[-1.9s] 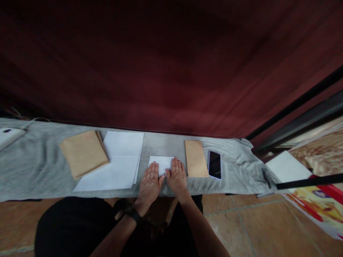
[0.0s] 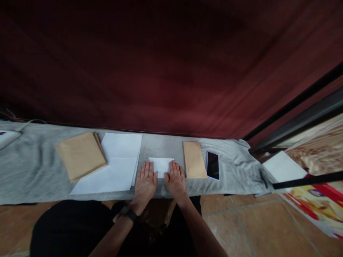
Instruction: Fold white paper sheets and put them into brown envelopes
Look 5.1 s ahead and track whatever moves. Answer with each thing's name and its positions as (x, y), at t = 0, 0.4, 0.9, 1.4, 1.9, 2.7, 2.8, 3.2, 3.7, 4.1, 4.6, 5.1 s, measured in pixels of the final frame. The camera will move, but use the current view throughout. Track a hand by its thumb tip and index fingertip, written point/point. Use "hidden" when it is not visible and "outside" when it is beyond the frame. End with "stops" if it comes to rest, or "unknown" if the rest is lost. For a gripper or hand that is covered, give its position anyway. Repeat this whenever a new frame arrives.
left hand: (156, 175)/(152, 164) (160, 170)/(157, 161) (157, 170)/(154, 160) (153, 170)/(151, 159) (143, 175)/(143, 164) (161, 179)/(164, 167) (161, 179)/(164, 167) (162, 180)/(160, 167) (158, 183)/(154, 169) (155, 185)/(152, 171) (162, 176)/(161, 164) (157, 181)/(156, 167)
right hand: (167, 174)/(171, 163) (167, 174)/(171, 163) (162, 169)/(164, 161) (167, 162)/(165, 158) (170, 177)/(164, 174) (164, 175)/(164, 165) (165, 175)/(165, 165) (168, 174)/(174, 163) (163, 173)/(164, 164) (167, 174)/(172, 163) stops

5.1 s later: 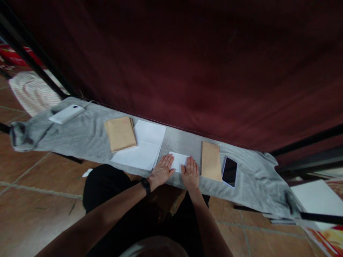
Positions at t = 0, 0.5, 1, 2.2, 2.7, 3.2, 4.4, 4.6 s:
brown envelope: (120, 133) (120, 133) (120, 133) (119, 132) (115, 133) (110, 133) (152, 159) (155, 160)
left hand: (174, 170)/(174, 158) (173, 171)/(173, 159) (145, 155)/(146, 147) (116, 147)/(109, 149) unknown
right hand: (184, 167)/(189, 158) (178, 166)/(179, 157) stops

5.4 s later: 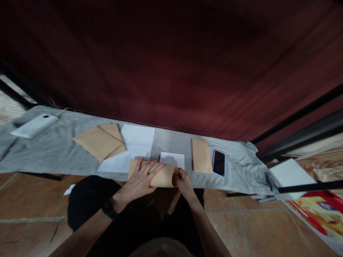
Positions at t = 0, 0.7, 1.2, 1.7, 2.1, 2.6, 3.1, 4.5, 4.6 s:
folded white paper: (172, 160) (172, 160) (172, 160) (172, 160) (172, 160) (172, 162) hidden (172, 165) (170, 167)
brown envelope: (153, 174) (158, 179) (159, 180) (159, 176) (144, 171) (134, 168) (135, 167) (137, 168) (142, 168)
left hand: (153, 183)/(163, 165) (159, 190)/(173, 174) (162, 190)/(178, 178) (159, 180)/(176, 173) (145, 179)/(155, 159) (136, 178)/(141, 156) (137, 177)/(141, 156) (139, 178)/(141, 156) (144, 177)/(146, 156)
right hand: (174, 176)/(171, 174) (175, 190)/(167, 182) unknown

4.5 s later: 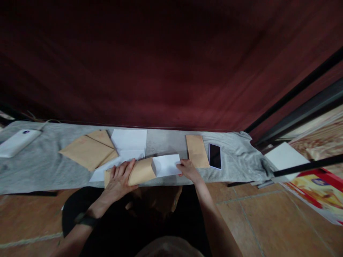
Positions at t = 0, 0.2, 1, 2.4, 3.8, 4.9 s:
brown envelope: (131, 173) (136, 172) (147, 171) (164, 153) stops
left hand: (135, 182)/(134, 160) (140, 181)/(139, 160) (150, 180)/(151, 159) (172, 171)/(168, 167) (172, 150)/(174, 143) (162, 173)/(166, 169)
right hand: (177, 166)/(178, 171) (170, 166)/(171, 172) (168, 169)/(166, 172) unknown

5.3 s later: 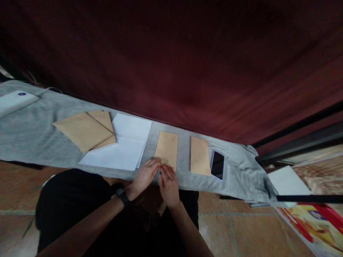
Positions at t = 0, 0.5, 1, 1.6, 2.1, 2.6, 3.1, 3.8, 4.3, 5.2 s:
brown envelope: (167, 151) (167, 151) (166, 151) (167, 151) (169, 146) (175, 152) stops
left hand: (159, 167)/(162, 166) (156, 165)/(158, 166) (167, 182)/(171, 172) (156, 171)/(159, 164) (164, 163)/(165, 154) (166, 171)/(172, 165) (167, 171)/(171, 164) (180, 152)/(184, 145) (180, 147)/(183, 141) (172, 183)/(176, 166)
right hand: (163, 175)/(161, 167) (172, 179)/(171, 169) (173, 179)/(171, 169) (164, 179)/(164, 168) (169, 170)/(167, 162) (171, 169)/(168, 172) (170, 179)/(171, 168) (167, 179)/(171, 167) (168, 179)/(171, 167) (169, 182)/(172, 170)

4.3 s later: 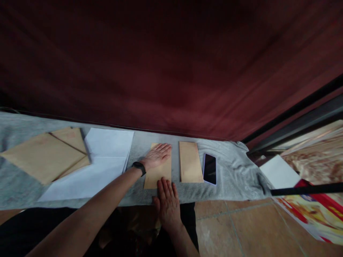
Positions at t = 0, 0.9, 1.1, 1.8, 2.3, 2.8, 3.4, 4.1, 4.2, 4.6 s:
brown envelope: (159, 166) (159, 164) (159, 166) (159, 167) (160, 163) (189, 156) (190, 160) (190, 160) (191, 160) (191, 163)
left hand: (168, 156)/(172, 149) (161, 202)/(165, 180) (156, 210)/(163, 187) (145, 215)/(151, 191) (146, 209)/(151, 190) (146, 206)/(150, 190) (146, 205)/(150, 189) (146, 205)/(150, 189) (147, 205)/(150, 189) (139, 199)/(140, 183)
right hand: (156, 197)/(159, 182) (159, 200)/(161, 185) (161, 201)/(163, 186) (170, 196)/(168, 185) (170, 180)/(171, 181) (199, 169)/(201, 171) (202, 176)/(202, 175) (183, 173)/(189, 163) (184, 173)/(189, 163) (171, 181)/(172, 169)

